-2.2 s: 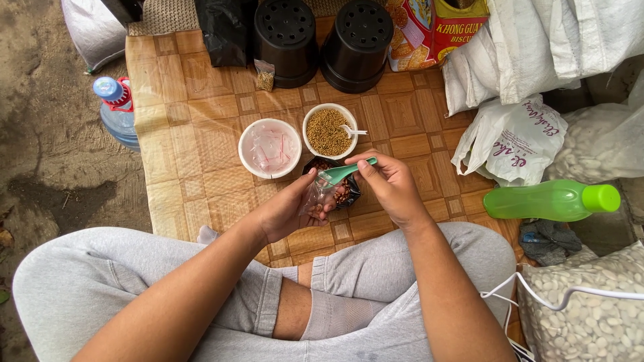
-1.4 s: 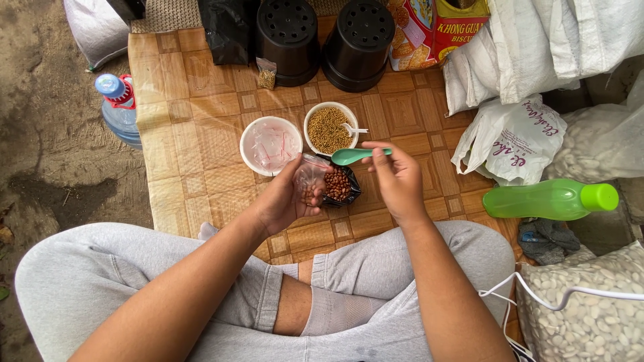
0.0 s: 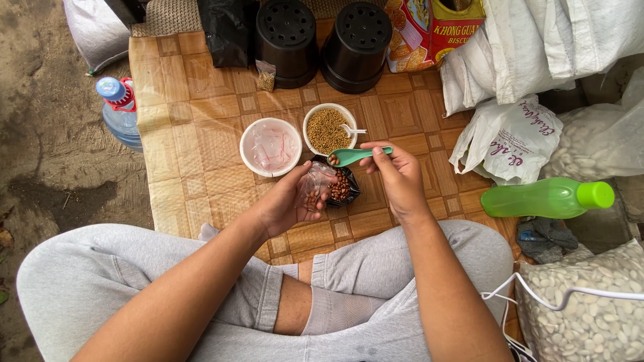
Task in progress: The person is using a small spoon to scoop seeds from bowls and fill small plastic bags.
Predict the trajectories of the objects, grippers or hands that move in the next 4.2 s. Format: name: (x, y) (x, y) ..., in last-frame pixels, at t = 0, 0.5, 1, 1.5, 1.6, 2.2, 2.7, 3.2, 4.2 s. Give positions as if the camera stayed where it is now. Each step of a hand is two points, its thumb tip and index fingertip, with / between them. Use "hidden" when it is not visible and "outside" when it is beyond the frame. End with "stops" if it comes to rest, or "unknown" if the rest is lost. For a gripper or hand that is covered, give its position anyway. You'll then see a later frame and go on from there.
green plastic spoon: (356, 155) (338, 168) (334, 172) (355, 151) (338, 169) (334, 175) (339, 166) (350, 151) (351, 149)
small clear zip bag of reddish-brown seeds: (316, 187) (314, 192) (308, 196) (301, 180) (298, 178) (302, 173) (302, 176) (312, 186) (303, 177)
left hand: (308, 153)/(327, 188) (308, 157)/(330, 188) (303, 162)/(327, 191) (288, 156)/(322, 173) (283, 154)/(319, 167) (286, 146)/(322, 160) (288, 145)/(320, 166) (305, 158)/(332, 186) (292, 148)/(319, 175)
right hand: (375, 147)/(361, 145) (351, 166)/(339, 150) (345, 169)/(335, 152) (366, 150)/(357, 143) (352, 164)/(343, 159) (339, 173)/(328, 171) (353, 160)/(342, 157) (368, 141)/(353, 142) (367, 145)/(354, 140)

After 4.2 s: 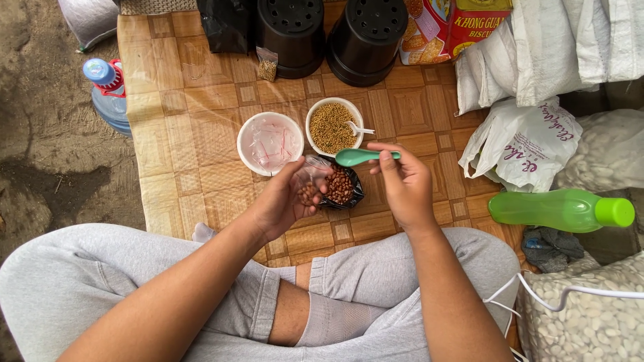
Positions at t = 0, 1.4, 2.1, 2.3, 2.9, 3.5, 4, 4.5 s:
green plastic spoon: (364, 156) (345, 170) (356, 163) (362, 157) (348, 166) (353, 165) (346, 168) (359, 156)
small clear zip bag of reddish-brown seeds: (311, 182) (307, 177) (309, 178) (312, 182) (317, 188) (304, 171) (307, 173) (311, 175)
left hand: (301, 152)/(327, 180) (294, 150)/(326, 167) (297, 150)/(328, 167) (304, 155)/(331, 176) (314, 154)/(334, 188) (291, 143)/(323, 159) (295, 146)/(327, 161) (300, 148)/(330, 166)
right hand: (382, 153)/(368, 146) (357, 168)/(346, 162) (373, 155)/(359, 152) (382, 150)/(367, 147) (361, 159)/(347, 142) (364, 161)/(354, 156) (356, 165)/(345, 160) (378, 150)/(363, 146)

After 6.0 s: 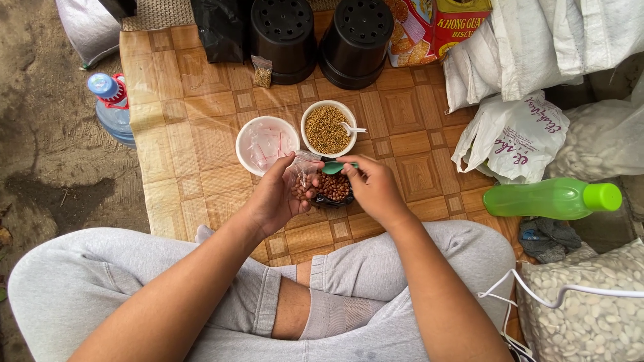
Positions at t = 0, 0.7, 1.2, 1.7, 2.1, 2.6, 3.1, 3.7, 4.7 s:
green plastic spoon: (339, 167) (343, 167) (355, 153) (337, 164) (336, 165) (339, 163) (332, 178) (340, 171) (347, 161)
small clear zip bag of reddish-brown seeds: (304, 176) (305, 177) (313, 187) (310, 189) (310, 188) (309, 186) (307, 179) (308, 180) (313, 189)
left hand: (291, 149)/(321, 168) (291, 150)/(324, 166) (306, 158)/(329, 184) (306, 156)/(322, 183) (306, 154)/(323, 182) (306, 155)/(324, 181) (297, 150)/(321, 171) (295, 156)/(326, 172) (305, 161)/(328, 184)
right hand: (347, 165)/(336, 161) (356, 162)/(343, 158) (373, 147)/(361, 147) (356, 153)/(341, 146) (355, 153)/(339, 143) (361, 151)/(343, 144) (341, 173)/(333, 173) (351, 164)/(340, 165) (371, 149)/(353, 151)

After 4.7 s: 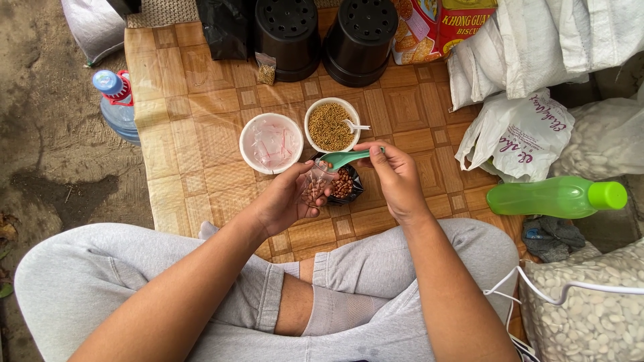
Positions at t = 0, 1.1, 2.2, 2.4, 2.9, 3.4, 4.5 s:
green plastic spoon: (349, 157) (364, 147) (342, 165) (334, 177) (341, 172) (332, 169) (337, 168)
small clear zip bag of reddish-brown seeds: (315, 185) (304, 173) (304, 172) (303, 172) (303, 171) (303, 169) (333, 181)
left hand: (308, 157)/(330, 180) (294, 148)/(322, 167) (289, 145)/(314, 164) (289, 146)/(318, 164) (289, 147)/(323, 163) (289, 146)/(322, 161) (303, 189)/(330, 168)
right hand: (373, 144)/(355, 147) (386, 140)/(369, 138) (359, 156)/(347, 154) (346, 169)/(336, 166) (352, 178)/(355, 159) (352, 168)/(346, 165) (342, 170)/(340, 182)

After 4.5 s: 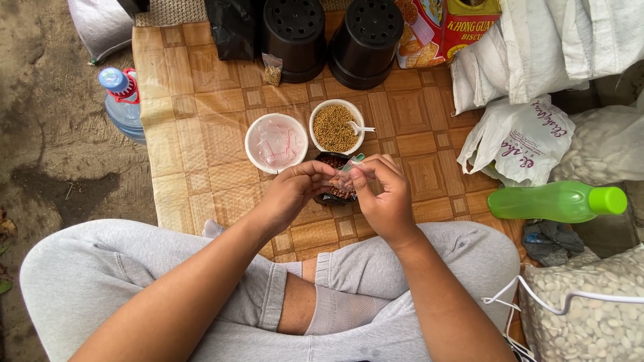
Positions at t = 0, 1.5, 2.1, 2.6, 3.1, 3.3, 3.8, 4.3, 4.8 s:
small clear zip bag of reddish-brown seeds: (340, 181) (300, 238) (322, 209) (326, 208) (310, 181) (308, 177) stops
left hand: (310, 189)/(337, 168) (300, 161)/(333, 167) (324, 173)/(347, 201) (328, 172)/(345, 210) (306, 145)/(329, 180) (299, 141)/(320, 177) (302, 146)/(329, 170) stops
right hand: (350, 170)/(347, 181) (301, 215)/(304, 228) (338, 199)/(339, 191) (343, 196)/(344, 200) (357, 206)/(348, 206) (350, 241)/(332, 213) (335, 249)/(325, 225) (383, 192)/(385, 199) (376, 190)/(372, 186)

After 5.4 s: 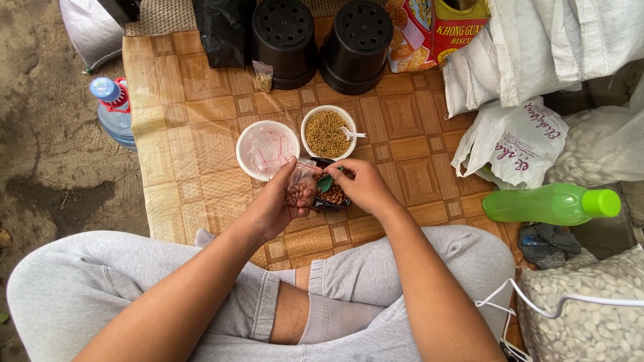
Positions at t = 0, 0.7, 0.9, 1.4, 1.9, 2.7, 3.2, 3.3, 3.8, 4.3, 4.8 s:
green plastic spoon: (328, 181) (348, 164) (354, 157) (343, 164) (327, 184) (348, 163) (337, 172) (335, 172) (341, 161) (325, 177) (335, 173)
small clear zip bag of reddish-brown seeds: (299, 185) (302, 187) (306, 193) (311, 197) (302, 186) (310, 197) (312, 199) (311, 199) (303, 189) (299, 184) (298, 185)
left hand: (290, 153)/(322, 174) (294, 156)/(324, 176) (302, 163)/(327, 186) (303, 162)/(333, 190) (290, 159)/(322, 177) (306, 167)/(328, 193) (307, 167)/(329, 197) (306, 167)/(330, 196) (297, 160)/(323, 183) (286, 161)/(320, 173) (286, 162)/(321, 172)
right hand: (333, 171)/(327, 172) (363, 149)/(351, 155) (373, 141)/(357, 147) (360, 153)/(346, 147) (335, 177)/(330, 180) (374, 149)/(355, 153) (355, 161)/(342, 149) (355, 164)/(342, 149) (365, 157)/(351, 150) (337, 179)/(327, 176) (352, 169)/(342, 165)

